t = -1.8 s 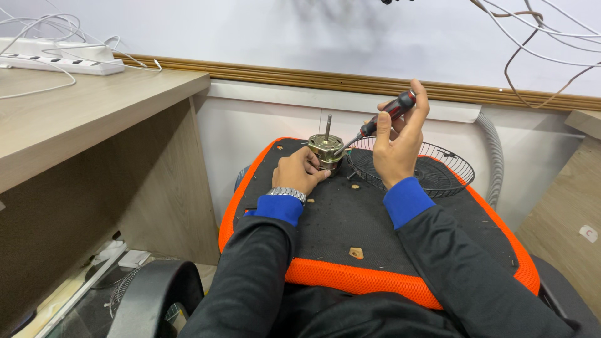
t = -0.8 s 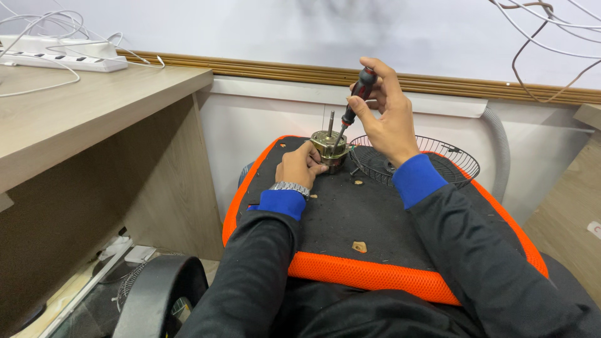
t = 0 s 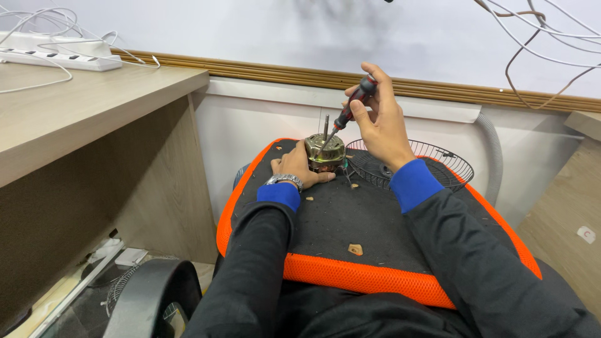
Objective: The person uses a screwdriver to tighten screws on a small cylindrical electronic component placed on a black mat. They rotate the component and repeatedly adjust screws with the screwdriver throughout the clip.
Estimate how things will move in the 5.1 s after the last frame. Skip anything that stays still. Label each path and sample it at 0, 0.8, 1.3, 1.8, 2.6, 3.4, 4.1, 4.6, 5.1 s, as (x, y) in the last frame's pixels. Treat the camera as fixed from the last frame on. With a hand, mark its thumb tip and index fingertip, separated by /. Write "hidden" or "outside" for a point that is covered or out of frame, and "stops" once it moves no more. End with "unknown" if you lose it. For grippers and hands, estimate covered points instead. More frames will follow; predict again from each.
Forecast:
red and black screwdriver: (348, 112) (358, 116) (364, 119) (364, 118) (366, 118) (362, 116) (365, 119) stops
left hand: (334, 181)/(307, 147) (333, 183)/(310, 138) (339, 179)/(305, 150) (344, 177)/(308, 146) (343, 174)/(311, 148) (342, 175)/(310, 149) (342, 176)/(310, 150) (341, 176)/(312, 135) (339, 176)/(317, 132)
right hand: (352, 102)/(365, 66) (353, 105)/(372, 69) (363, 104)/(385, 70) (371, 103)/(386, 68) (374, 105)/(389, 75) (370, 102)/(381, 71) (374, 102)/(386, 70) (373, 107)/(391, 74) (365, 109)/(388, 78)

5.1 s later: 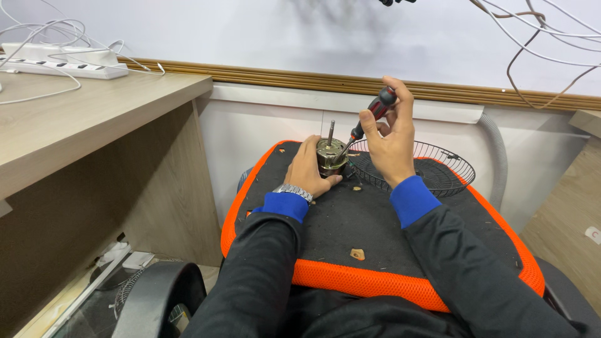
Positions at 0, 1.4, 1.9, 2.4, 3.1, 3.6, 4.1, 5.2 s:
right hand: (364, 112)/(386, 81) (369, 110)/(390, 75) (366, 110)/(384, 78) (376, 102)/(390, 76) (372, 106)/(390, 76) (378, 113)/(393, 76) (365, 115)/(385, 82) (365, 113)/(385, 81)

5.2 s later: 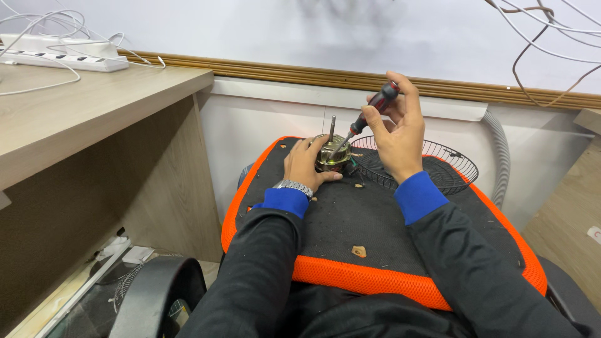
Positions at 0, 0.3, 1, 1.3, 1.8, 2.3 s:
right hand: (368, 109)/(389, 77) (374, 105)/(391, 72) (380, 104)/(395, 71) (380, 101)/(398, 69) (372, 107)/(393, 72) (372, 109)/(391, 81)

